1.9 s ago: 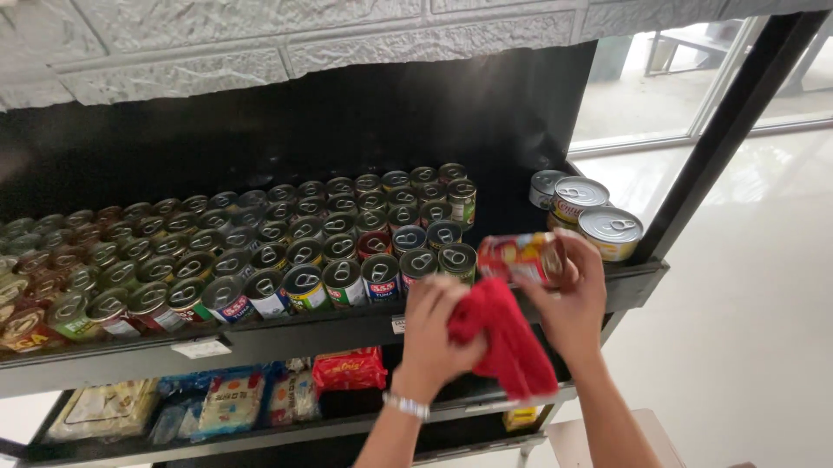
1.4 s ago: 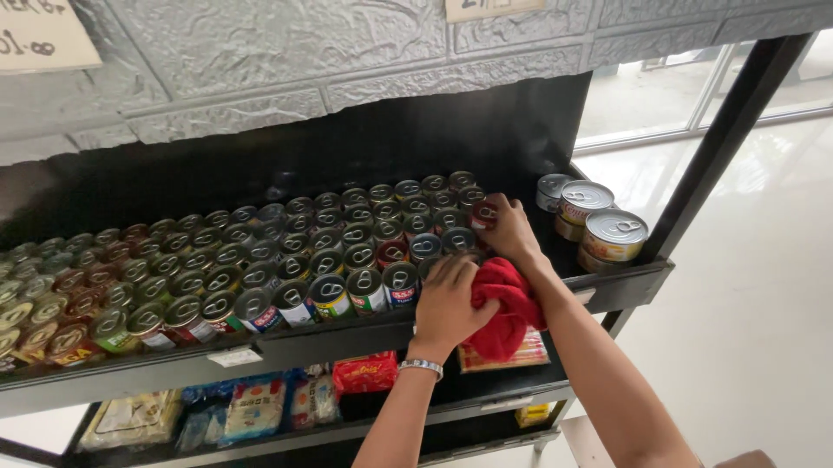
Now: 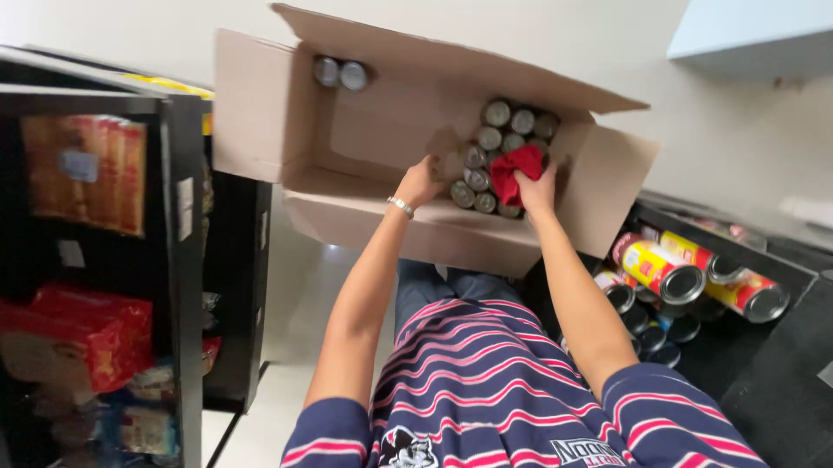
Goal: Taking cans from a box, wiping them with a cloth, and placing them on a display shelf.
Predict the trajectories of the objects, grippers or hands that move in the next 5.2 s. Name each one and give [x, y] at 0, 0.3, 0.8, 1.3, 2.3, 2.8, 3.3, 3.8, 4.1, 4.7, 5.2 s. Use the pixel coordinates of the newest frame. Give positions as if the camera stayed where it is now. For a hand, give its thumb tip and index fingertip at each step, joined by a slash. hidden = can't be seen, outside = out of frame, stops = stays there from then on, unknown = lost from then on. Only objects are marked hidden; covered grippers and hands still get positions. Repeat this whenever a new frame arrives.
red cloth: [515, 172] [505, 154] [495, 161] [457, 150] outside outside outside outside outside outside outside
light green label can: [462, 194] [462, 194] [451, 172] [431, 159] outside [115, 443] outside outside outside outside outside
left hand: [440, 179]/[436, 154] [445, 167]/[445, 140] [451, 175]/[446, 154] [434, 173]/[432, 130] outside/[147, 465] [136, 407]/[162, 389] outside outside outside outside outside
right hand: [516, 171]/[542, 152] [494, 184]/[505, 151] [486, 179]/[498, 162] [460, 152]/[450, 136] outside outside outside outside outside outside outside

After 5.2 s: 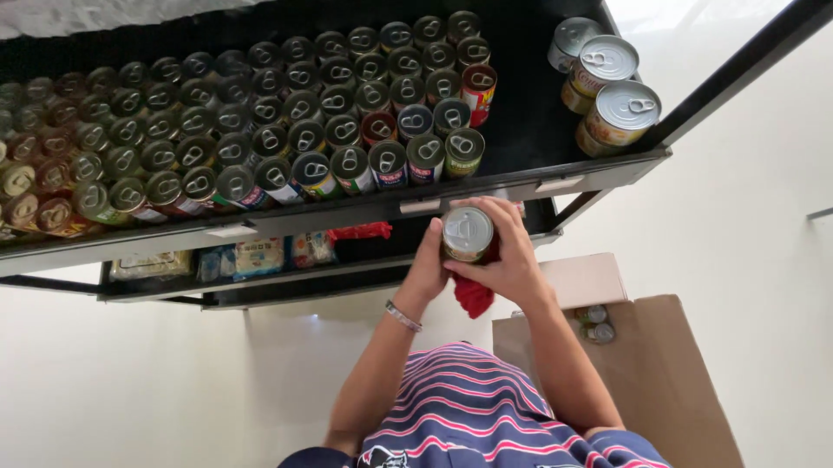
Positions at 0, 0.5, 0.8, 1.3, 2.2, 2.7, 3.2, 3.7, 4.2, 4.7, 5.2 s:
red cloth: [474, 289] [491, 254] [505, 206] [491, 200] [612, 309] [661, 449] [617, 462] outside [725, 426] [763, 394] [726, 422]
light green label can: [467, 235] [506, 203] [558, 119] [505, 110] [489, 129] stops
green and orange label can: hidden hidden hidden hidden hidden hidden hidden [676, 410] [717, 403] [695, 352] [665, 426]
left hand: [432, 218]/[470, 218] [485, 190]/[497, 185] [491, 162]/[490, 152] [479, 153]/[479, 147] [637, 235]/[638, 239] [644, 407]/[656, 391] [582, 412]/[604, 398] [673, 419]/[681, 397] [729, 433]/[725, 377] [693, 374]/[703, 345] [681, 440]/[688, 414]
right hand: [446, 265]/[474, 199] [492, 231]/[522, 170] [542, 140]/[601, 94] [498, 122]/[525, 87] [617, 286]/[622, 245] [664, 450]/[679, 451] outside/[617, 463] outside [735, 458]/[728, 428] [679, 417]/[733, 380] outside/[763, 441]

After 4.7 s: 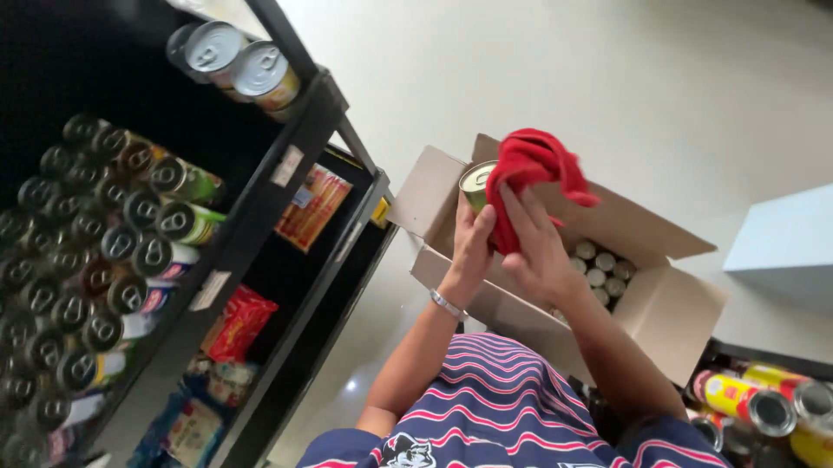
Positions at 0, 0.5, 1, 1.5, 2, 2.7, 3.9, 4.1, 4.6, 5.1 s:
red cloth: [531, 175] [514, 233] [485, 233] [466, 289] [394, 302] [249, 298] [182, 217] [152, 207] [156, 202] [288, 203]
green and orange label can: [482, 186] [520, 255] [531, 228] [416, 251] [334, 281] [270, 288] [164, 131] [176, 151] [174, 149] [214, 147]
left hand: [490, 206]/[486, 173] [540, 258]/[530, 232] [581, 249]/[529, 203] [436, 262]/[394, 248] [334, 302]/[298, 261] [239, 299]/[227, 278] [167, 205]/[155, 213] [123, 185]/[103, 191] [129, 186]/[112, 191] [268, 182]/[271, 181]
right hand: [500, 255]/[512, 184] [593, 204]/[551, 217] [603, 184]/[545, 187] [447, 226]/[428, 249] [332, 247]/[323, 261] [191, 286]/[195, 255] [129, 157]/[102, 95] [145, 169]/[124, 115] [159, 160]/[109, 109] [296, 218]/[273, 183]

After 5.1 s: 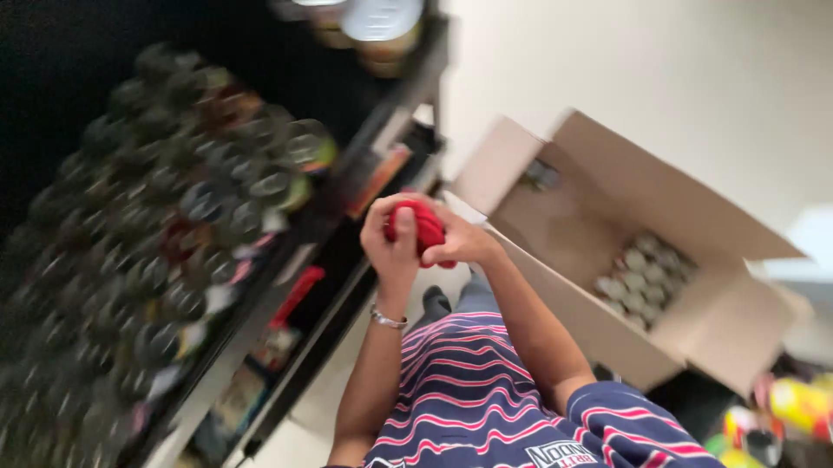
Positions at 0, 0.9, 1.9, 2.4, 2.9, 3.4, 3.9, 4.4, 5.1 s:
red cloth: [419, 230] [652, 338] [666, 331] [630, 329] [547, 325] [491, 365] [602, 354] [673, 372] [487, 357]
green and white 555 tuna can: hidden hidden [707, 335] [674, 349] [518, 361] [464, 362] [601, 401] outside [447, 442]
left hand: [405, 207]/[405, 203] [595, 306]/[602, 286] [666, 331]/[661, 290] [650, 318]/[612, 286] [515, 324]/[499, 273] [464, 325]/[451, 286] [571, 316]/[564, 276] [696, 409]/[625, 344] [453, 384]/[417, 342]
right hand: [427, 251]/[401, 200] [672, 325]/[665, 318] [696, 323]/[669, 302] [660, 318]/[638, 298] [531, 360]/[543, 301] [489, 403]/[487, 347] [585, 359]/[566, 334] [724, 364]/[653, 349] [461, 313]/[451, 300]

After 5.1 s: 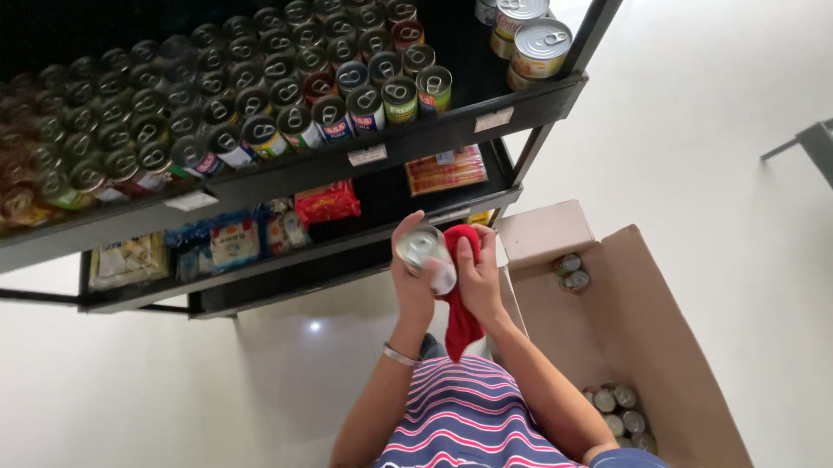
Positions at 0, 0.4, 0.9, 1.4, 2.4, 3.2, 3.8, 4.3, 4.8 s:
red cloth: [461, 292] [435, 297] [422, 267] [428, 185] [436, 82] [503, 140] outside [596, 448] [609, 448]
green and white 555 tuna can: [427, 257] [409, 262] [418, 225] [472, 140] outside [414, 66] stops
red label sardine can: hidden hidden hidden hidden hidden hidden [638, 430] [623, 400] [637, 405]
left hand: [435, 266]/[422, 230] [381, 241]/[421, 240] [398, 231]/[414, 214] [427, 186]/[409, 172] [433, 49]/[437, 20] [510, 152]/[520, 119] [587, 417]/[587, 403] [602, 398]/[619, 385] [623, 404]/[630, 385]
right hand: [464, 239]/[459, 232] [409, 252]/[413, 204] [411, 252]/[412, 202] [454, 161]/[485, 112] outside [536, 207]/[556, 152] [618, 467]/[611, 464] [615, 446]/[623, 452] [630, 459]/[634, 453]

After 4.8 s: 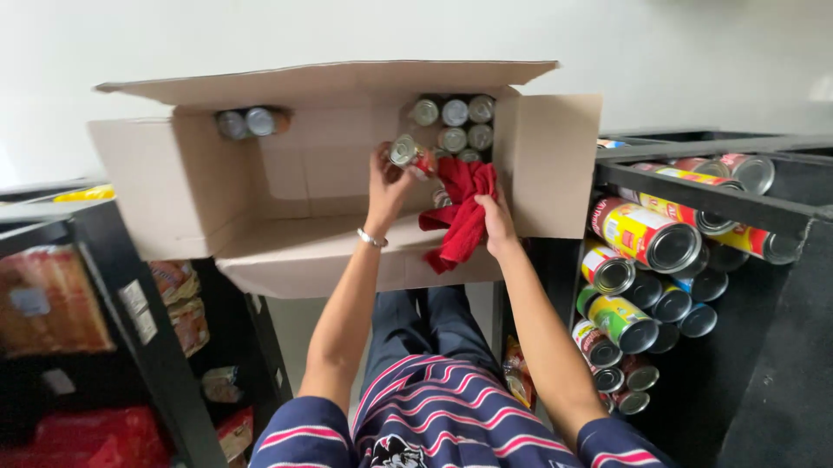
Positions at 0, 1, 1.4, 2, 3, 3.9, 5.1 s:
red cloth: [461, 211] outside outside outside outside outside outside
red label sardine can: [411, 155] [135, 445] outside outside outside outside hidden
left hand: [410, 168]/[391, 142] outside outside outside outside outside unknown
right hand: [479, 195]/[481, 174] outside outside outside outside outside unknown

